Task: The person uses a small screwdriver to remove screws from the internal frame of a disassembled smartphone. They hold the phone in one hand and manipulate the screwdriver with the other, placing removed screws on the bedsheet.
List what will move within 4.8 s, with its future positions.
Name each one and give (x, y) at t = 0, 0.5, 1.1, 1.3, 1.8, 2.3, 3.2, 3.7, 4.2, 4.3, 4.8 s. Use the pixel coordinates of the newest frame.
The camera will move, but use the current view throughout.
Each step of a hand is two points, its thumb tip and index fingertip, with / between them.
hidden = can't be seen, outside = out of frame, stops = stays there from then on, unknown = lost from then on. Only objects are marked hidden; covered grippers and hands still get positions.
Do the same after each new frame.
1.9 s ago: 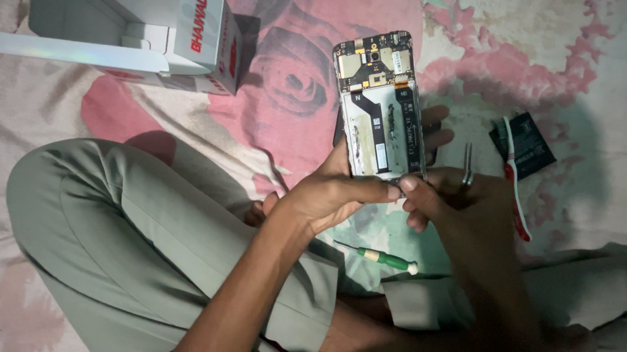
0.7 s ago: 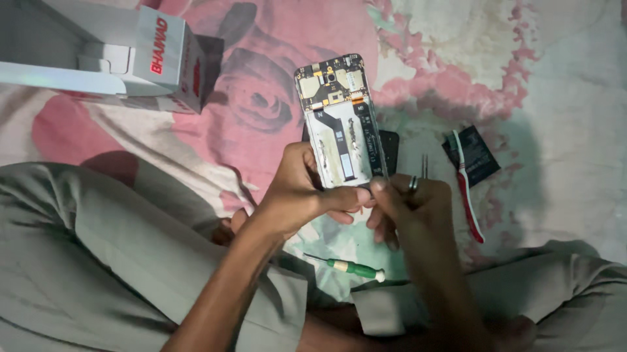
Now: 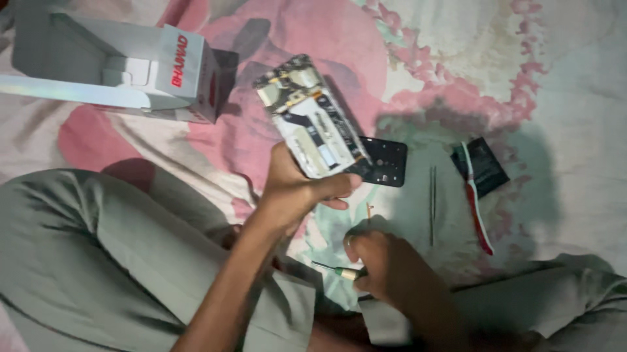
disassembled smartphone: (313, 122) (281, 114) (263, 111) (259, 116) (267, 118) (275, 122) (306, 138) (311, 140) stops
small green screwdriver: (353, 275) (351, 262) (397, 189) (398, 186) (385, 182) (391, 181) (405, 178) (402, 192) stops
left hand: (353, 181)/(347, 155) (338, 158)/(328, 139) (318, 149)/(310, 124) (311, 153)/(303, 117) (314, 159)/(307, 122) (317, 164)/(312, 127) (323, 179)/(339, 127) (317, 188)/(343, 128) stops
right hand: (353, 280)/(353, 255) (353, 273)/(352, 254) (394, 195)/(399, 179) (398, 193)/(403, 175) (388, 191)/(390, 171) (395, 193)/(395, 173) (421, 191)/(417, 174) (397, 193)/(408, 186) stops

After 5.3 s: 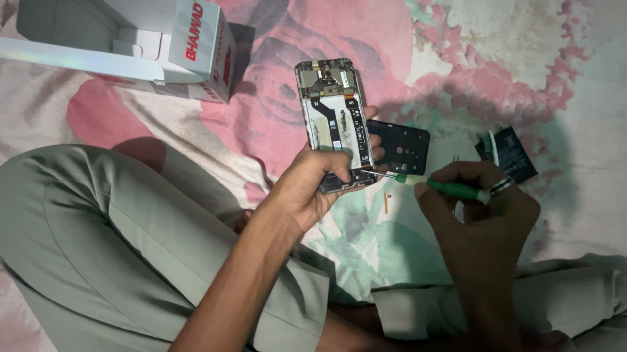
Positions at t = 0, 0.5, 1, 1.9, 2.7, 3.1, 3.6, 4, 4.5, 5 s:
disassembled smartphone: (335, 125) (335, 125) (336, 127) (336, 128) (352, 133) (353, 135) (350, 134) (348, 135) (345, 135) (341, 137)
small green screwdriver: (431, 185) (431, 185) (429, 187) (429, 187) (417, 198) (410, 199) (413, 203) (410, 199) (403, 200) (399, 196)
left hand: (345, 177)/(370, 113) (344, 177)/(367, 113) (343, 179)/(368, 116) (344, 180)/(368, 118) (351, 182)/(379, 137) (346, 173)/(378, 140) (343, 170)/(375, 138) (342, 172)/(374, 139) (341, 170)/(369, 139) (341, 168)/(365, 142)
right hand: (423, 188)/(438, 180) (422, 189)/(439, 181) (420, 192)/(436, 184) (418, 190)/(436, 182) (411, 204)/(422, 193) (410, 206)/(411, 183) (405, 201)/(416, 168) (416, 201)/(419, 171) (407, 198)/(417, 177) (404, 192)/(415, 170)

